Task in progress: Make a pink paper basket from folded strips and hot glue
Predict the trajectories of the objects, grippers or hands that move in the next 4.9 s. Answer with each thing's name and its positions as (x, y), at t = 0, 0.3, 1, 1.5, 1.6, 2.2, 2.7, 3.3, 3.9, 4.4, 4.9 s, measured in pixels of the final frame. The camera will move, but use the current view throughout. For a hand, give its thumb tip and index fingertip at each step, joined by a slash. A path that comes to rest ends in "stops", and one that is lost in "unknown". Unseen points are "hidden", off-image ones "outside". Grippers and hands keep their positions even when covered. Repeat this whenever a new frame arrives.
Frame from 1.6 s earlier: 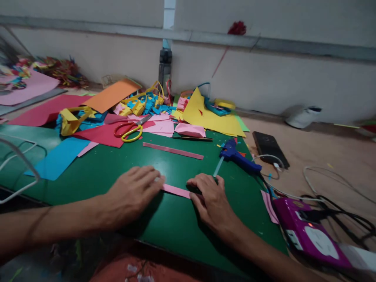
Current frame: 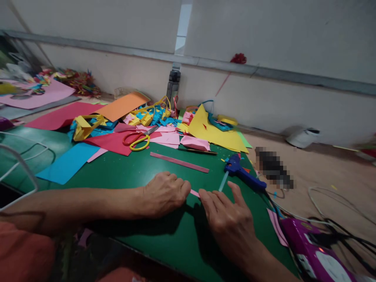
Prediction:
folded pink paper strip: (188, 190) (187, 181) (190, 194) (207, 165) (216, 157) (184, 174) (176, 175) (173, 194) (171, 197) (170, 201) (172, 201)
blue hot glue gun: (240, 169) (240, 169) (240, 169) (240, 169) (240, 169) (240, 169) (240, 169) (240, 169) (237, 169) (254, 164) (250, 233)
left hand: (179, 189)/(180, 192) (174, 178)/(175, 180) (181, 190)/(182, 192) (162, 148)/(164, 152) (170, 155)/(175, 150) (183, 161)/(187, 169) (182, 169)/(183, 177) (174, 180)/(176, 173) (175, 197)/(177, 195) (176, 202)/(178, 197) (176, 199)/(171, 203)
right hand: (205, 195)/(199, 192) (225, 191)/(213, 187) (215, 197)/(206, 192) (232, 184)/(220, 184) (224, 184)/(211, 188) (202, 197)/(197, 210) (197, 200)/(197, 220) (195, 209)/(204, 232) (250, 179)/(242, 171) (250, 174)/(247, 163) (240, 254)/(237, 244)

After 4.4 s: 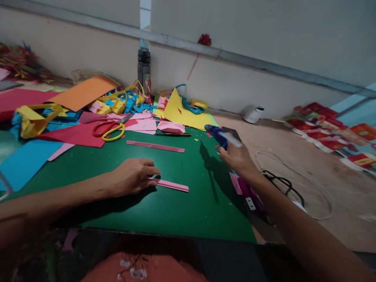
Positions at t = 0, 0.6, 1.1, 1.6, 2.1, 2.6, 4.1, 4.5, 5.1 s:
blue hot glue gun: (220, 137) (215, 187) (203, 188) (192, 190) (205, 192) (216, 194) (193, 189) (227, 175) (177, 171)
left hand: (158, 180)/(160, 176) (158, 177)/(154, 183) (158, 178)/(155, 182) (158, 179)/(154, 182) (157, 180)/(154, 183) (155, 180)/(152, 185) (145, 180)/(154, 178) (149, 184)/(161, 185) (161, 205)/(163, 186)
right hand: (217, 146)/(215, 138) (210, 206)/(208, 200) unknown

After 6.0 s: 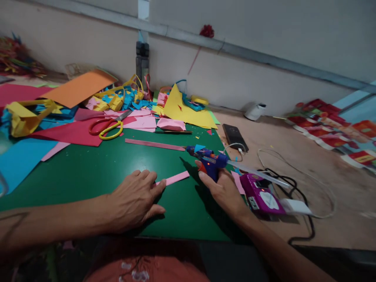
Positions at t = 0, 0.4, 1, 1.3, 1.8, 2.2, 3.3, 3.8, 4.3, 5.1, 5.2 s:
folded pink paper strip: (155, 186) (159, 191) (166, 196) (166, 189) stops
blue hot glue gun: (208, 159) (190, 152) (195, 144) (220, 151) (211, 202) (205, 197) (190, 223) (217, 190) (241, 159) (210, 152) (210, 152)
left hand: (165, 208)/(166, 184) (173, 208)/(169, 183) (167, 186)/(179, 183) (169, 176)/(180, 177) (167, 170)/(178, 175) (168, 172)/(180, 176) (168, 175)/(176, 179) (168, 175)/(175, 179) (169, 187)/(176, 182) (166, 201)/(179, 180) (167, 201)/(178, 181)
right hand: (199, 169)/(196, 162) (181, 162)/(177, 157) (185, 153)/(182, 148) (207, 165)/(202, 156) (210, 222)/(202, 213) (204, 216)/(196, 208) (193, 239)/(181, 203) unknown

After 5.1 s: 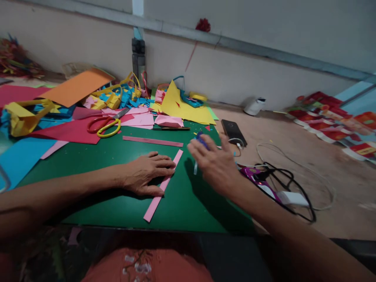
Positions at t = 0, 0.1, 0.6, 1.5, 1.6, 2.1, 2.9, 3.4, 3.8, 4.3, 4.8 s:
folded pink paper strip: (165, 183) (165, 183) (165, 182) (167, 180) (165, 181) (165, 182) (160, 157) (168, 134) stops
folded pink paper strip: (153, 141) (153, 141) (153, 141) (153, 141) (153, 141) (155, 141) (133, 110) (152, 173) (152, 173) (150, 167) (158, 170)
blue hot glue gun: (205, 143) (205, 143) (205, 143) (205, 143) (205, 143) (205, 143) (205, 143) (205, 143) (207, 146) (224, 135) (213, 149)
left hand: (164, 196)/(176, 175) (164, 195)/(176, 176) (146, 211)/(166, 201) (168, 198)/(160, 193) (166, 188)/(160, 190) (157, 150)/(162, 148) (124, 119)/(123, 122) (155, 174)/(151, 177) (151, 171)/(152, 173) (144, 163)/(150, 169) (157, 153)/(160, 156)
right hand: (201, 157)/(188, 148) (190, 166)/(175, 159) (187, 168)/(173, 160) (174, 168)/(173, 163) (173, 167)/(172, 163) (175, 165)/(169, 161) (176, 155)/(175, 158) (218, 147)/(213, 143) (222, 155)/(213, 148) (215, 146)/(219, 137) (209, 167)/(211, 174)

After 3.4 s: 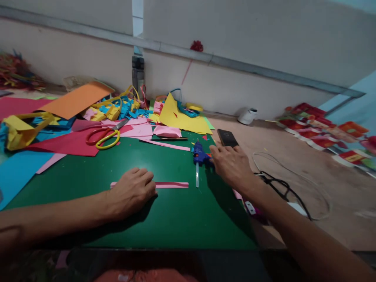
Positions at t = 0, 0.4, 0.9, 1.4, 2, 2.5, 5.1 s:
folded pink paper strip: (150, 185) (151, 185) (148, 179) (157, 183) (158, 185) (154, 185) (155, 189)
blue hot glue gun: (203, 155) (204, 157) (220, 147) (210, 162) (207, 173) (201, 175) hidden
left hand: (153, 186)/(149, 190) (149, 182)/(150, 185) (142, 175)/(149, 181) (155, 165)/(159, 168) (153, 183)/(158, 186) (148, 180)/(150, 186) (152, 185)/(155, 187)
right hand: (214, 158)/(210, 153) (219, 165)/(210, 157) (212, 157)/(215, 148) (208, 179)/(210, 186) (202, 190)/(207, 200) (198, 194)/(202, 201) unknown

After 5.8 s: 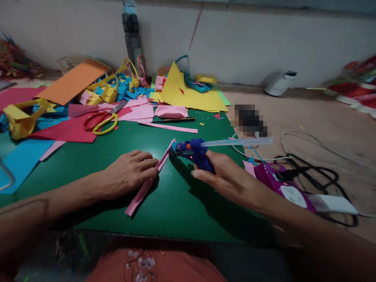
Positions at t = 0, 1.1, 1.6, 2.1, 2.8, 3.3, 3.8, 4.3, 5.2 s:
blue hot glue gun: (193, 152) (184, 177) (179, 195) (167, 214) (203, 160) (219, 135) (225, 142) stops
left hand: (152, 173)/(156, 174) (156, 169)/(148, 177) (152, 169)/(151, 176) (150, 168)/(151, 176) (156, 171)/(152, 178) (159, 176)/(161, 169) (159, 168)/(162, 167) (159, 173)/(166, 166) (152, 186)/(166, 167)
right hand: (192, 168)/(200, 168) (187, 199)/(184, 186) (183, 219)/(183, 213) (173, 242)/(159, 208) unknown

